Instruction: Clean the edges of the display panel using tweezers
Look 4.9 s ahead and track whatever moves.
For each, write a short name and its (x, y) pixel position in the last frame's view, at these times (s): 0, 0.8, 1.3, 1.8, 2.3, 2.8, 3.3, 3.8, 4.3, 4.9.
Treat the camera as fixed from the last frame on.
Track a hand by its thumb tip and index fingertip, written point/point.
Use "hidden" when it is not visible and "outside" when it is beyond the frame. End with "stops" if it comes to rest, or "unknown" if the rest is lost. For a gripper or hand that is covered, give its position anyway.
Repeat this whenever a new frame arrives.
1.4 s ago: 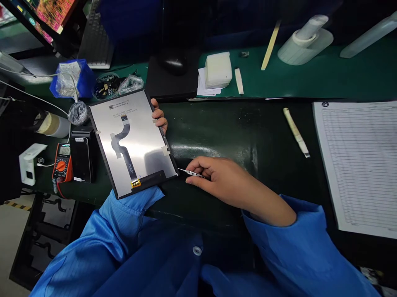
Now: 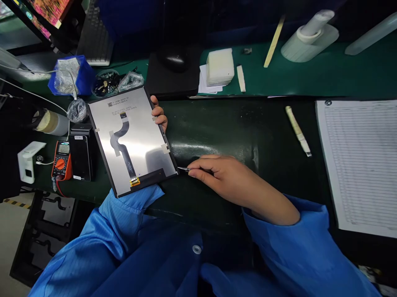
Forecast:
right hand: (189, 171)/(184, 175) (191, 171)/(187, 178) (189, 172)/(185, 176) (187, 177)/(186, 176) (187, 178)/(186, 177) (188, 176)/(186, 178) (189, 175)/(184, 177) (190, 174)/(185, 179) (190, 174)/(187, 181) (189, 174)/(190, 185)

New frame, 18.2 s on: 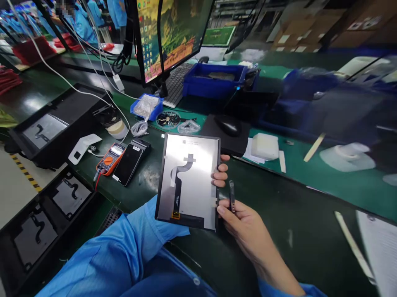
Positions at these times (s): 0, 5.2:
display panel with silver back and flex cable: (189, 181) (82, 102)
left hand: (211, 154)/(226, 158) (68, 97)/(68, 99)

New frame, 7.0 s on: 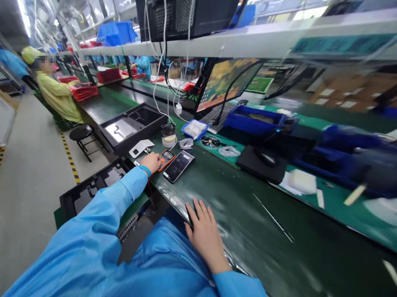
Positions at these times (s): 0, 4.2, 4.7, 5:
left hand: (162, 160)/(159, 160) (302, 287)/(299, 257) outside (255, 271)/(245, 278)

